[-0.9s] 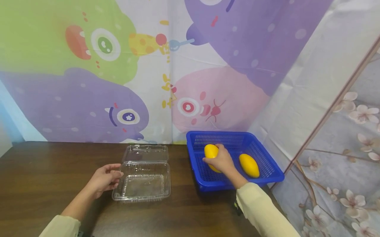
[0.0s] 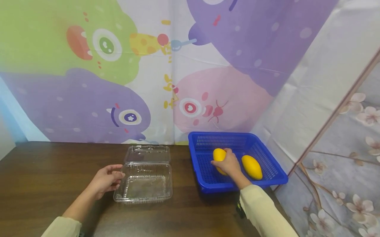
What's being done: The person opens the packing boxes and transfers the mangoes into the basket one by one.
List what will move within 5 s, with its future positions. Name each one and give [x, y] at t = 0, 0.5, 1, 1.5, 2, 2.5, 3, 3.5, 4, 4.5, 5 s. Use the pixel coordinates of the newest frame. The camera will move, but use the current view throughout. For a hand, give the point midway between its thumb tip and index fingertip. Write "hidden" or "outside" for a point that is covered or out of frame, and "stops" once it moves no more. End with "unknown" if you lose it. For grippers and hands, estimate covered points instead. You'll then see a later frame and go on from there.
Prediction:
yellow mango: [221, 161] [225, 162] [227, 162] [230, 162] [232, 164] [236, 165] stops
right hand: [216, 154] [220, 154] [222, 154] [225, 155] [226, 157] [230, 158] [229, 160] stops

